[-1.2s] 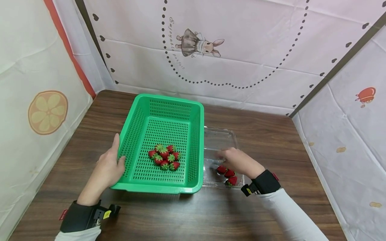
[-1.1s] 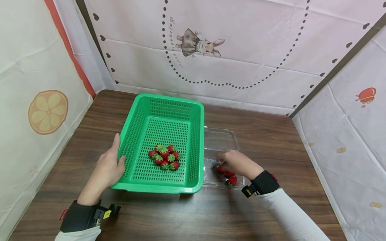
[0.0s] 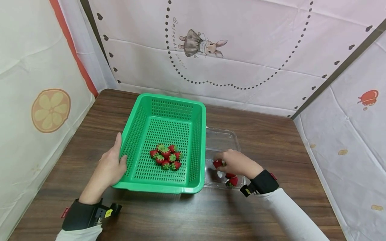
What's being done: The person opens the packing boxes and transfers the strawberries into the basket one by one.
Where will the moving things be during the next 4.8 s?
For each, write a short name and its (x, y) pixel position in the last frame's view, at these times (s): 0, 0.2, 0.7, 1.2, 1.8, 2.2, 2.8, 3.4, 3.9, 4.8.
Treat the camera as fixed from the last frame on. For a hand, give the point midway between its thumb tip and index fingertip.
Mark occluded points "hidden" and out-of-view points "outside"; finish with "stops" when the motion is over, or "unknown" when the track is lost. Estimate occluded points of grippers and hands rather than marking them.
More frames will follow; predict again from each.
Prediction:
red strawberry: (218, 163) (216, 158) (205, 147) (182, 141) (172, 148) stops
right hand: (208, 166) (206, 160) (195, 149) (172, 143) (167, 151) (168, 151) (167, 147) (200, 151) (223, 168) (223, 174)

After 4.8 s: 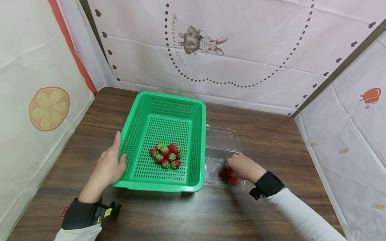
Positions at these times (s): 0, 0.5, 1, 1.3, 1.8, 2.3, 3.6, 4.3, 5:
red strawberry: (230, 173) (228, 170) (222, 161) (213, 151) (188, 141) (174, 139) (165, 143) stops
right hand: (223, 173) (221, 173) (213, 165) (204, 155) (177, 145) (165, 141) (162, 138) (198, 145) (219, 175)

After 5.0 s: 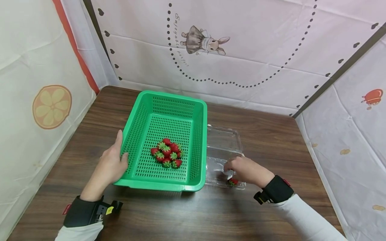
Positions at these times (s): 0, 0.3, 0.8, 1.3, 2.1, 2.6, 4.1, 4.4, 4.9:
red strawberry: (233, 181) (233, 181) (231, 178) (228, 166) (195, 139) (185, 137) (171, 136) stops
right hand: (220, 175) (222, 179) (222, 179) (217, 168) (183, 142) (177, 141) (161, 135) (165, 132) (192, 135)

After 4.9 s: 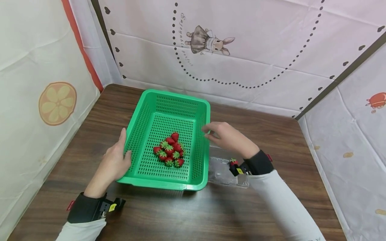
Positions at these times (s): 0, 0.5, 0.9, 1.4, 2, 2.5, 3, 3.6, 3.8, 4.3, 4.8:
red strawberry: (233, 163) (233, 163) (233, 165) (232, 166) (228, 172) (225, 162) (216, 141) (190, 133) (182, 130) (169, 133) (165, 135)
right hand: (195, 134) (220, 156) (225, 166) (222, 167) (220, 173) (216, 167) (206, 147) (180, 139) (173, 137) (160, 138) (151, 139)

